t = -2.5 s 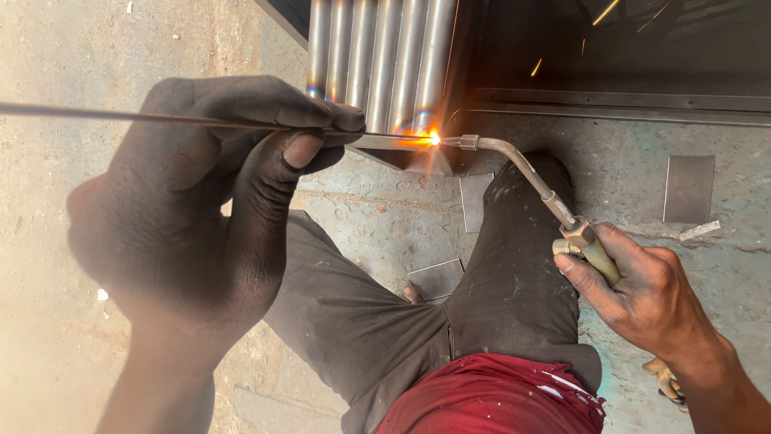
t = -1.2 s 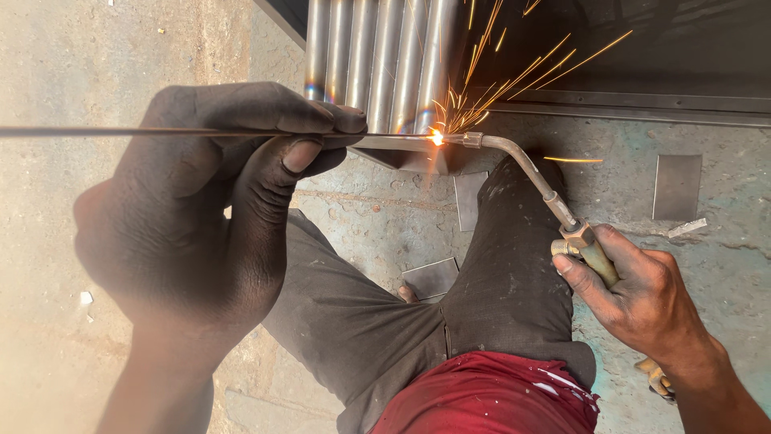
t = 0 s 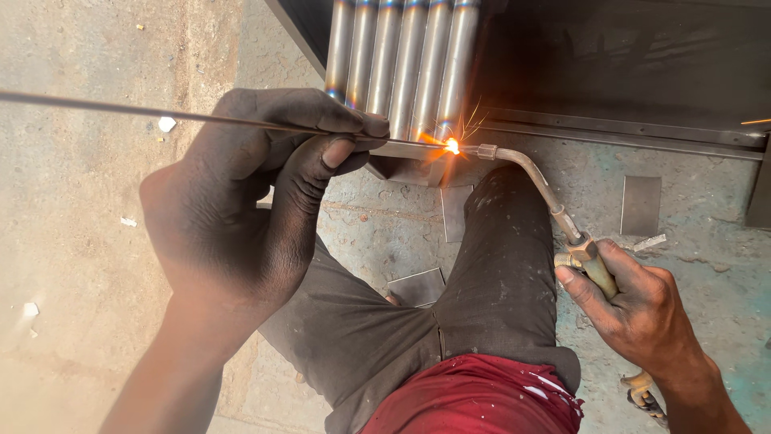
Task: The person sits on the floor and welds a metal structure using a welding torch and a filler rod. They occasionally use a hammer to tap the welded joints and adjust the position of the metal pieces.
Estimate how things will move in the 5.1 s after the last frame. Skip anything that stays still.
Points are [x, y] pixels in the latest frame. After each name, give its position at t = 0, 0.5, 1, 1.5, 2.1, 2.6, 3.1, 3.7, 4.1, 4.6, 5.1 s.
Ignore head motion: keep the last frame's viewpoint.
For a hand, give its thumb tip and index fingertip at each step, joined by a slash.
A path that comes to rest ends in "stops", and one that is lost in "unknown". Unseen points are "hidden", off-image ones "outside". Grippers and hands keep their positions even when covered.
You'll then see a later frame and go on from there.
gas welding torch: [570, 230] [573, 231] [573, 231] [576, 230] [573, 231] [573, 231] [581, 232] [569, 236] [560, 218] [549, 212] [549, 211]
thin metal filler rod: [225, 121] [202, 124] [185, 125] [187, 128] [190, 133] [195, 130] [303, 220] [388, 291] [421, 285] [437, 280] [439, 283]
left hand: [345, 144]/[331, 142] [336, 149]/[327, 146] [317, 150]/[313, 140] [309, 146]/[308, 131] [298, 150]/[300, 138] [298, 147]/[292, 146] [291, 203]/[288, 184] [397, 268]/[388, 274] [427, 273]/[422, 272] [437, 270]/[438, 268] [436, 270]/[440, 269]
right hand: [565, 277]/[580, 274] [568, 279]/[579, 268] [568, 279]/[580, 269] [568, 278]/[581, 265] [569, 280]/[579, 265] [568, 282]/[580, 264] [571, 285]/[583, 269] [553, 286]/[576, 263] [559, 265]/[569, 248] [556, 255]/[561, 242] [555, 255]/[560, 238]

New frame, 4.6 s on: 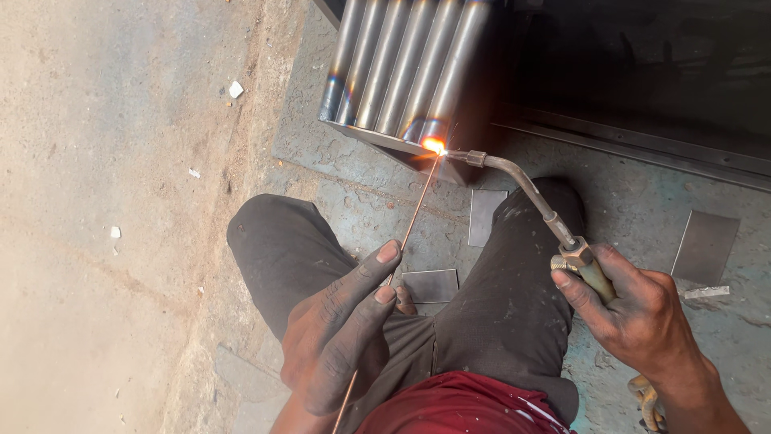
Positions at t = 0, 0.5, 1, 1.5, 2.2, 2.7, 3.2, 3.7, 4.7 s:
gas welding torch: [563, 233] [563, 231] [563, 233] [562, 239] [565, 242] [570, 253] [561, 261] [559, 264] [554, 263]
thin metal filler rod: [387, 291] [388, 294] [386, 291] [381, 292] [377, 297] [330, 300] [312, 298] [316, 294] [332, 286]
left hand: [393, 280]/[386, 280] [390, 280]/[388, 281] [391, 278]/[387, 273] [388, 276]/[382, 271] [381, 287]/[367, 286] [340, 287]/[327, 285] [320, 287]/[317, 280] [324, 283]/[324, 275] [334, 282]/[336, 267]
right hand: [559, 280]/[571, 267] [560, 280]/[570, 263] [558, 282]/[571, 267] [557, 287]/[571, 273] [559, 290]/[572, 273] [557, 301]/[575, 288] [548, 312]/[570, 297] [543, 317]/[565, 299] [541, 315]/[563, 294]

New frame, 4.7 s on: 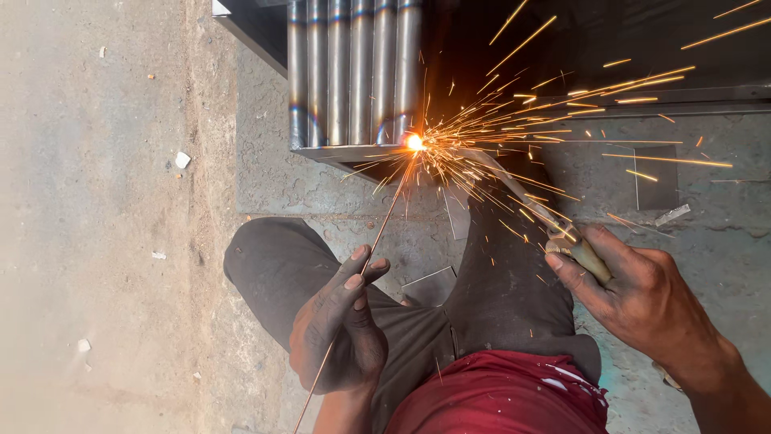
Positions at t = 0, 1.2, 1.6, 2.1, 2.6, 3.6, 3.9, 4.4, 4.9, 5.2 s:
gas welding torch: [549, 219] [540, 213] [543, 212] [556, 210] [531, 213] [534, 205] [535, 204] [531, 203] [534, 205] [538, 209]
thin metal filler rod: [354, 291] [360, 288] [361, 286] [365, 284] [376, 300] [375, 283] [380, 290] [384, 289] [387, 292] [385, 297]
left hand: [355, 286]/[353, 271] [363, 288]/[360, 271] [362, 288]/[359, 272] [367, 285]/[365, 269] [380, 274]/[382, 263] [375, 287]/[373, 273] [382, 278]/[381, 265] [389, 266]/[388, 257] [395, 256]/[395, 252] [396, 260]/[394, 256]
right hand: [553, 270]/[566, 245] [543, 262]/[558, 242] [548, 260]/[567, 243] [556, 256]/[567, 232] [531, 255]/[545, 235] [535, 246]/[549, 234] [536, 247]/[554, 239] [528, 250]/[547, 232] [527, 252]/[541, 228] [531, 250]/[546, 234]

